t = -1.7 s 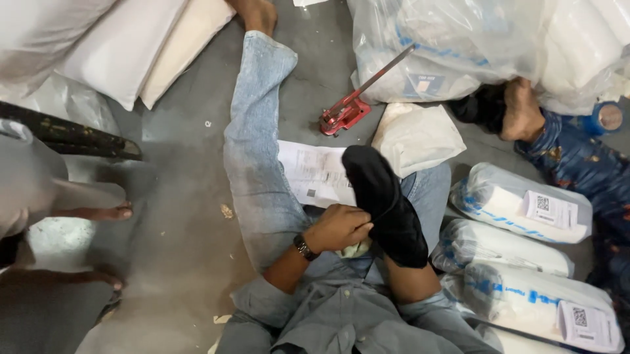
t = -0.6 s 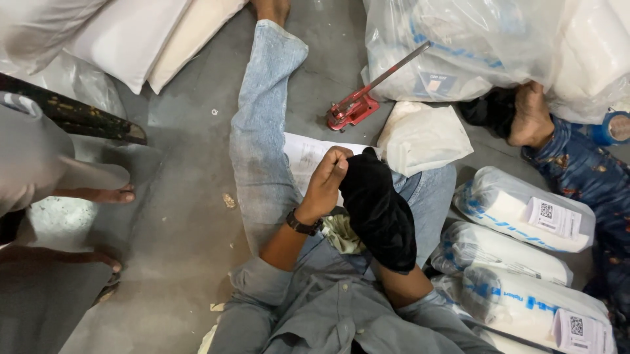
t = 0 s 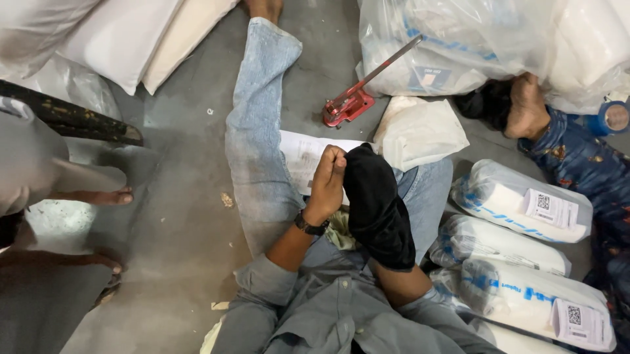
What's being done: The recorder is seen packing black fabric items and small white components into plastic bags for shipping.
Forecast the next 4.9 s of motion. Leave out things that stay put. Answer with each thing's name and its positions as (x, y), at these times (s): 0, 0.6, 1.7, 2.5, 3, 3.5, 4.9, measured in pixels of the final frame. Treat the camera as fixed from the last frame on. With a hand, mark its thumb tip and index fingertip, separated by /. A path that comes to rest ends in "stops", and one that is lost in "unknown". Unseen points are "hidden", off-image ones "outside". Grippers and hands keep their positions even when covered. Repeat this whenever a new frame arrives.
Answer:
black fabric cover: (377, 206) (400, 196) (400, 197) (396, 199) (390, 203) (394, 204) (394, 206)
left hand: (341, 158)/(343, 162) (323, 151)/(329, 161) (335, 170)/(338, 165) (340, 189)/(349, 182) (342, 178)/(346, 170) (344, 161)/(340, 157) (351, 167)/(349, 161)
right hand: (344, 174)/(351, 174) (369, 164)/(380, 170) (368, 175)/(368, 147) (371, 170)/(369, 157) (366, 178)/(365, 156) (369, 181)/(362, 164) (363, 175)/(357, 167)

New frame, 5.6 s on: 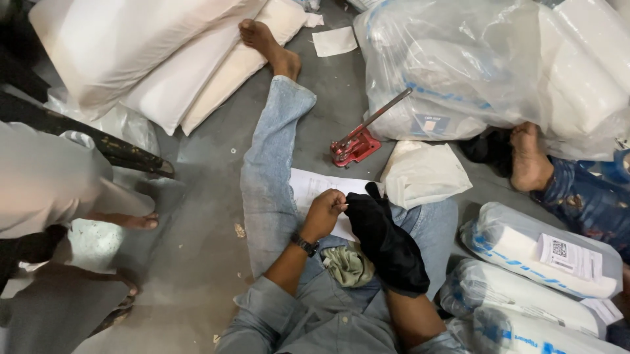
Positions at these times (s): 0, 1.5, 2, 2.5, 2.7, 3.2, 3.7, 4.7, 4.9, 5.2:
black fabric cover: (386, 243) (347, 226) (335, 207) (355, 195) (352, 211) (335, 226) (340, 223) (342, 222) stops
small white plastic bag: (424, 173) (424, 173) (424, 173) (424, 173) (424, 173) (420, 179) (408, 163) (416, 177) stops
left hand: (345, 206)/(343, 204) (287, 178)/(289, 187) (284, 193)/(282, 204) (306, 197)/(299, 186) (356, 235)/(351, 208) (325, 216)/(329, 213) (333, 214)/(339, 217) (339, 217)/(339, 218) stops
right hand: (375, 234)/(372, 221) (357, 248)/(362, 223) (390, 219)/(378, 206) (386, 222)/(375, 219) (364, 233)/(362, 246) (414, 217)/(405, 208) (398, 179)/(400, 175) (386, 199)/(394, 195) (387, 195)/(391, 195) (407, 176)/(399, 177)

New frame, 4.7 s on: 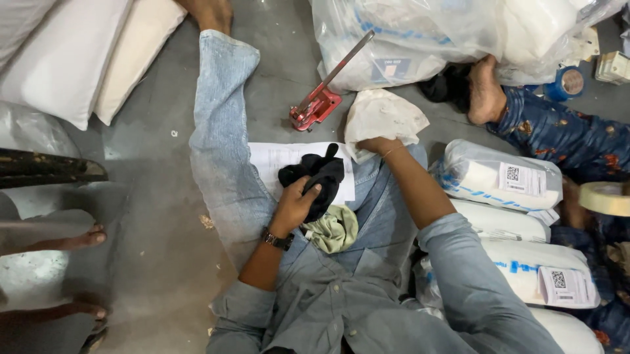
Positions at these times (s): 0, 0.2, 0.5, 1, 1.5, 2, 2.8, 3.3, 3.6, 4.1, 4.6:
black fabric cover: (321, 187) (322, 183) (322, 182) (324, 185) (323, 185) (326, 160) (312, 146) (312, 146) (312, 146) (312, 146) (333, 194)
left hand: (319, 185)/(318, 185) (319, 185)/(316, 184) (320, 186)/(317, 186) (322, 188)/(320, 187) (321, 189)/(318, 182) (360, 161)/(354, 146) (379, 129)/(381, 125) (378, 129)/(378, 127) (375, 125)/(374, 122) (371, 127)/(366, 124) (331, 169)/(334, 174)
right hand: (357, 147)/(364, 141) (359, 144)/(362, 142) (379, 122)/(370, 124) (400, 120)/(388, 116) (395, 127)/(389, 122) (393, 129)/(386, 124) (389, 130)/(384, 120) (386, 131)/(382, 121) (387, 132)/(382, 121) (382, 134)/(375, 134) (360, 167)/(359, 159)

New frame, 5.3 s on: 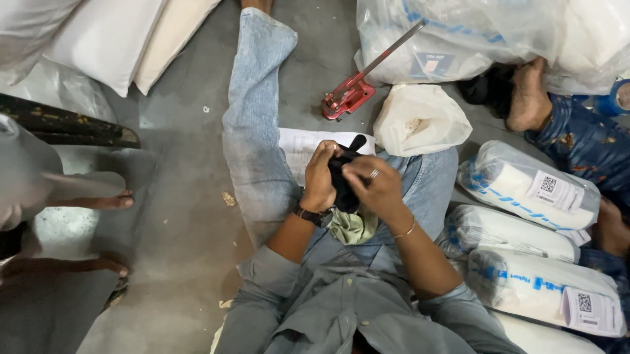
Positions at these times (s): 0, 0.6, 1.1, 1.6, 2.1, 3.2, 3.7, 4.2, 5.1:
black fabric cover: (344, 179) (342, 164) (348, 182) (346, 177) (349, 160) (370, 171) (364, 179) (400, 178) (378, 190)
small white button: hidden hidden hidden hidden hidden hidden hidden (363, 155) (334, 150)
left hand: (329, 147)/(335, 153) (329, 149)/(334, 149) (342, 153)/(347, 156) (333, 146)/(335, 157) (373, 175)/(368, 180) (357, 179)/(358, 173) (384, 223)/(388, 217) (388, 211)/(379, 210) (418, 263)/(424, 252)
right hand: (344, 173)/(349, 167) (335, 181)/(333, 173) (350, 155)/(349, 144) (363, 154)/(364, 153) (351, 185)/(355, 177) (379, 173)/(375, 171) (359, 188)/(356, 171) (377, 175)/(379, 154) (357, 185)/(344, 161)

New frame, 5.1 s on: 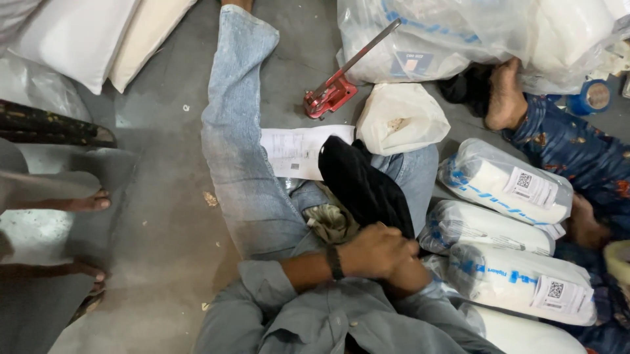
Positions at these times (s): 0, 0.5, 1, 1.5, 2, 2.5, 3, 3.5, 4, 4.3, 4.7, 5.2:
black fabric cover: (366, 189) (387, 202) (380, 206) (381, 206) (381, 210) (380, 210) (379, 210) (380, 211) (386, 203) stops
small white button: (322, 148) (354, 156) (347, 174) (346, 171) (351, 177) (350, 178) (350, 179) (356, 174) (370, 161) (367, 160) (361, 159) (359, 161)
small white button: hidden hidden hidden hidden hidden hidden hidden hidden (326, 185) (326, 176) (338, 182) (343, 183)
left hand: (405, 261)/(411, 250) (387, 223)/(381, 220) (345, 160)/(345, 170) (340, 155)/(337, 159) (344, 159)/(343, 160) (345, 161)/(345, 164) (344, 159)/(343, 164) (338, 156)/(337, 162) (330, 187)/(329, 178) (327, 176)/(332, 173) (335, 179)/(344, 171) (338, 182)/(345, 175)
right hand: (345, 183)/(332, 159) (357, 177)/(353, 164) (348, 189)/(342, 176) (345, 191)/(344, 177) (346, 192)/(345, 184) (343, 190)/(342, 182) (346, 193)/(342, 186) (352, 194)/(345, 179) (360, 173)/(359, 156) (356, 173)/(360, 155) (355, 178)/(357, 158) (358, 181)/(358, 160)

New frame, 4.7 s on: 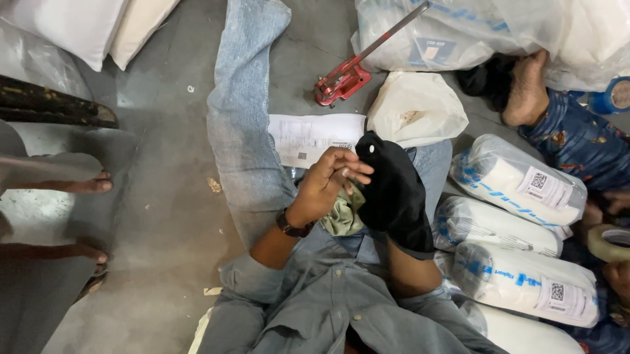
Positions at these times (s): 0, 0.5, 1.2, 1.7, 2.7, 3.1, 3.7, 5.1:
black fabric cover: (395, 195) (395, 196) (396, 200) (396, 200) (395, 201) (399, 199) (399, 198) (351, 175)
small white button: (372, 148) (369, 151) (367, 153) (362, 153) hidden hidden hidden (320, 154)
small white button: (345, 172) (351, 173) (369, 170) (368, 166) (362, 171) hidden hidden (303, 144)
left hand: (343, 169)/(353, 160) (346, 172)/(353, 165) (365, 172)/(366, 164) (366, 170)/(364, 161) (361, 176)/(355, 166) (358, 176)/(360, 168) (362, 181)/(354, 171) (302, 124)/(309, 133)
right hand: (364, 168)/(368, 148) (367, 171)/(369, 150) (367, 171)/(370, 148) (368, 175)/(372, 150) (367, 185)/(367, 160) (369, 178)/(368, 157) (365, 179)/(363, 161) (367, 184)/(362, 162)

